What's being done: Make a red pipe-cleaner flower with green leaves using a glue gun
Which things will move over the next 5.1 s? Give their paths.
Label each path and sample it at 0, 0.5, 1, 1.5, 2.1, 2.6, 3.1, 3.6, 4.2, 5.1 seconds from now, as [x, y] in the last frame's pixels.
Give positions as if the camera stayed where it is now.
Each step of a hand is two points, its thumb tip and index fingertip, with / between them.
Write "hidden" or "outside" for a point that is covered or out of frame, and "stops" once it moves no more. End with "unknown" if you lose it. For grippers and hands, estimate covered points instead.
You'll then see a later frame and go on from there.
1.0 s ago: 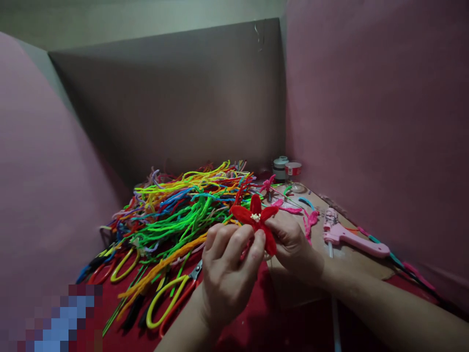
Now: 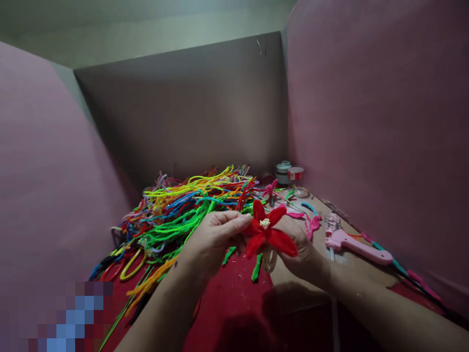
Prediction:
red pipe-cleaner flower: [265, 229] [269, 231] [267, 247] [264, 253] [276, 242] [278, 240] [276, 231] [272, 224] [275, 225] [273, 216]
left hand: [252, 217]/[254, 232] [254, 222]/[258, 225] [269, 222]/[270, 225] [279, 223]/[274, 236] [291, 262]/[288, 209] [306, 289]/[288, 216] [297, 278]/[305, 235] [271, 246]/[260, 204] [280, 268]/[261, 210] [251, 225]/[253, 223]
right hand: [265, 241]/[257, 248] [269, 239]/[268, 255] unknown

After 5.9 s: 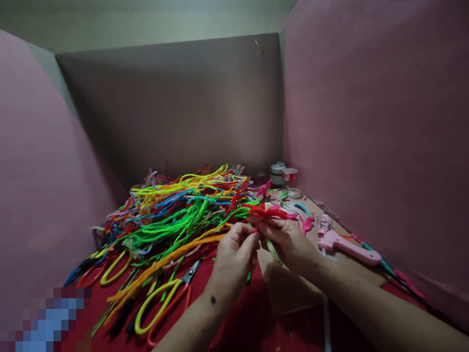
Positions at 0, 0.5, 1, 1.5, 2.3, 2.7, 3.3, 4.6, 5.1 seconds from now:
red pipe-cleaner flower: [265, 213] [262, 215] [266, 216] [268, 213] [256, 205] [254, 206] [244, 237] [249, 228] [249, 228]
left hand: [262, 232]/[258, 237] [256, 234]/[256, 239] [259, 237]/[257, 246] [253, 240]/[257, 250] [251, 231]/[251, 243] [245, 228]/[249, 235] [234, 230]/[233, 253] [253, 264]/[254, 268] [236, 248]/[241, 249]
right hand: [260, 227]/[257, 226] [256, 239]/[257, 236] [258, 236]/[254, 233] [257, 234]/[251, 230] [246, 224]/[243, 225] [245, 222]/[243, 225] unknown

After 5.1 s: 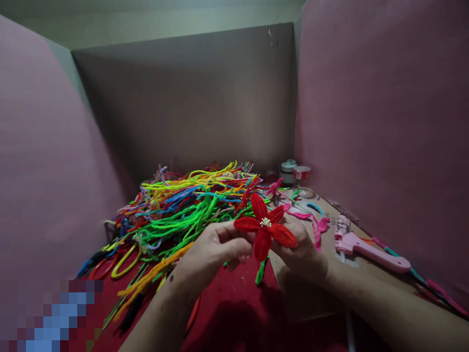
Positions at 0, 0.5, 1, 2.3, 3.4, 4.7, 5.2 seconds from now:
red pipe-cleaner flower: [265, 226] [263, 229] [254, 251] [272, 204] [270, 204] [270, 201] [271, 206]
left hand: [253, 246]/[257, 247] [248, 227]/[253, 236] [240, 218]/[241, 237] [262, 231]/[260, 245] [262, 230]/[255, 247] [261, 237]/[260, 232] [252, 237]/[257, 232]
right hand: [265, 235]/[265, 242] [264, 238]/[262, 243] [258, 253]/[262, 261] [263, 225]/[255, 219] [261, 228]/[253, 224] [265, 221]/[263, 221] [262, 225]/[260, 224]

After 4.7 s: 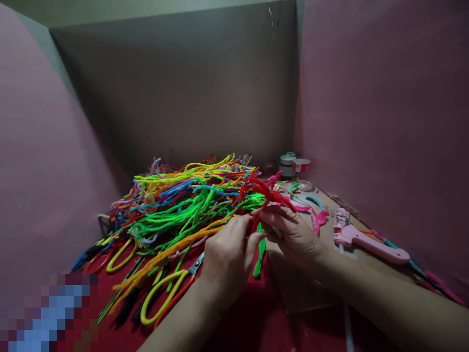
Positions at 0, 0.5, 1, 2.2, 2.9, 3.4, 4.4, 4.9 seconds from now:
left hand: [259, 230]/[257, 225] [250, 231]/[254, 226] [259, 225]/[254, 239] [253, 229]/[258, 238] [257, 229]/[262, 238] [252, 234]/[256, 231] [258, 226]/[262, 245] [252, 232]/[255, 237]
right hand: [262, 214]/[261, 214] [260, 218]/[258, 217] [260, 219]/[255, 216] [257, 224]/[253, 215] [261, 222]/[259, 229] [258, 219]/[254, 217] [261, 219]/[258, 221] [259, 220]/[254, 218]

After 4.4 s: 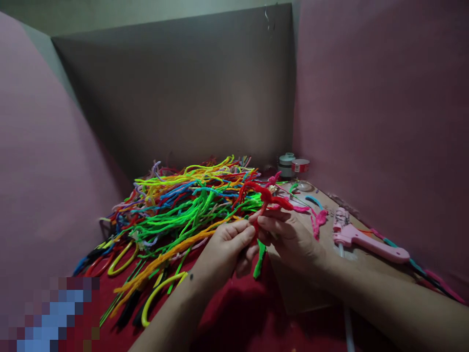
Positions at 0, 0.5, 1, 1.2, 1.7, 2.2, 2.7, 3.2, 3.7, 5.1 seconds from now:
left hand: [257, 227]/[261, 246] [251, 233]/[255, 238] [256, 224]/[255, 242] [254, 228]/[258, 240] [259, 232]/[259, 237] [256, 226]/[255, 242] [255, 228]/[259, 238] [253, 237]/[255, 240] [258, 226]/[258, 243] [256, 224]/[259, 241]
right hand: [260, 220]/[256, 222] [258, 221]/[253, 219] [259, 223]/[247, 219] [258, 225]/[252, 224] [260, 220]/[255, 219] [256, 223]/[245, 217] [260, 223]/[251, 219] [258, 222]/[253, 220] [256, 223]/[247, 218] [257, 224]/[247, 222]

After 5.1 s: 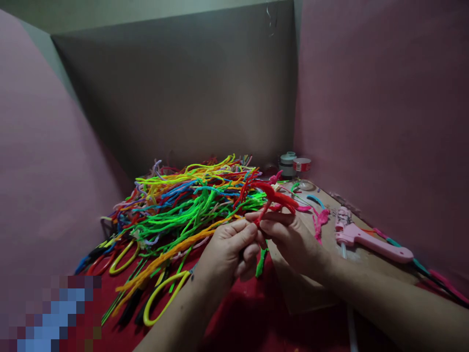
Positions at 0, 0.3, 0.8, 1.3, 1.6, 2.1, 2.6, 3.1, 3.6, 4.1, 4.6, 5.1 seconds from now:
left hand: [259, 223]/[261, 241] [258, 226]/[265, 241] [250, 235]/[253, 237] [257, 224]/[260, 241] [258, 230]/[263, 243] [253, 236]/[259, 233] [260, 225]/[263, 242] [262, 231]/[263, 245] [257, 222]/[260, 238] [253, 226]/[259, 237] [259, 225]/[261, 237] [258, 225]/[262, 239]
right hand: [259, 223]/[249, 221] [261, 223]/[253, 223] [259, 221]/[255, 217] [259, 222]/[248, 214] [261, 224]/[249, 222] [256, 222]/[248, 221] [260, 222]/[255, 227] [260, 219]/[254, 223] [259, 222]/[251, 225] [261, 223]/[254, 219] [259, 220]/[258, 226] [259, 223]/[254, 218]

